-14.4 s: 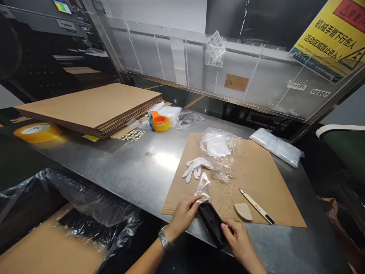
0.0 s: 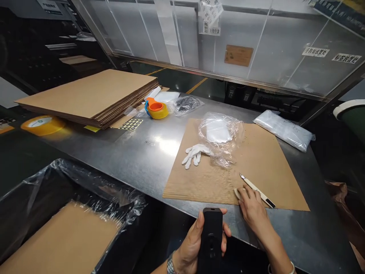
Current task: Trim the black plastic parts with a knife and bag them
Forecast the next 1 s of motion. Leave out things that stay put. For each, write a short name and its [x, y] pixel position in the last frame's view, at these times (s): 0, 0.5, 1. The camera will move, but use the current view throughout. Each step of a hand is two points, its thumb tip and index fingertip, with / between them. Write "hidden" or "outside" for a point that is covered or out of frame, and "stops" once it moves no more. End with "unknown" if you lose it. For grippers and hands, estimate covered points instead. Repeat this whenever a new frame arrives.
black plastic housing: [211, 241] [215, 248] [223, 248]
left hand: [203, 209]/[226, 212] [205, 211]/[234, 221] [210, 237]/[238, 226]

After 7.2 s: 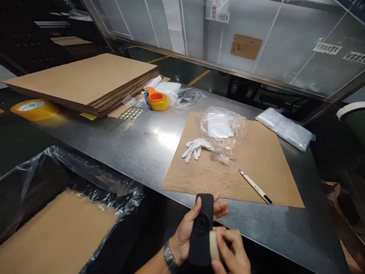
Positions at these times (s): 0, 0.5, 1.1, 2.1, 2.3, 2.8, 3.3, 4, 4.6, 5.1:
black plastic housing: [202, 230] [207, 233] [208, 243] [208, 234] [202, 220] [196, 214] [199, 231] [210, 254] [208, 254] [207, 246]
beige wedge sponge: [215, 247] [212, 227] [219, 222] [216, 212] [204, 233] [226, 224] [234, 189] stops
left hand: [202, 198]/[220, 198] [202, 204]/[222, 214] [210, 206]/[225, 204] [204, 203]/[211, 197] [198, 197]/[205, 192] [191, 191]/[203, 199] [194, 200]/[209, 206] [207, 220]/[221, 230] [207, 220]/[219, 227] [204, 211]/[218, 213]
right hand: [219, 255]/[218, 234] [221, 235]/[216, 214] [228, 229]/[222, 210] [219, 220]/[216, 201] [208, 243]/[201, 221] [230, 229]/[226, 215] [249, 184]/[249, 177] [225, 231]/[218, 224] [224, 230]/[221, 227] [248, 187]/[248, 184]

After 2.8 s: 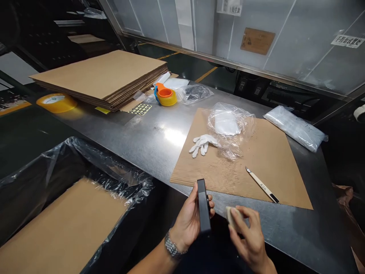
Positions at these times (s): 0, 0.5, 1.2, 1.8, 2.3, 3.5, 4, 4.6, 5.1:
black plastic housing: [203, 206] [206, 222] [217, 244] [215, 243] [214, 237] [194, 205] [192, 204] stops
beige wedge sponge: [232, 218] [240, 186] stops
cream utility knife: [262, 186] [262, 186] [262, 186] [262, 186] [260, 181] [208, 239] [204, 244] [200, 243] [200, 243]
left hand: [199, 184]/[210, 192] [202, 193]/[216, 199] [215, 212]/[227, 222] [214, 212]/[226, 220] [211, 204]/[225, 207] [185, 184]/[193, 175] [182, 184]/[192, 177] [180, 186]/[187, 177] [180, 187]/[187, 177]
right hand: [236, 223]/[232, 208] [256, 181]/[256, 175] [233, 223]/[225, 216] [231, 223]/[228, 220] [255, 184]/[255, 181] [212, 245]/[209, 263] [207, 248]/[208, 272] [200, 246]/[203, 272] [198, 250]/[204, 272]

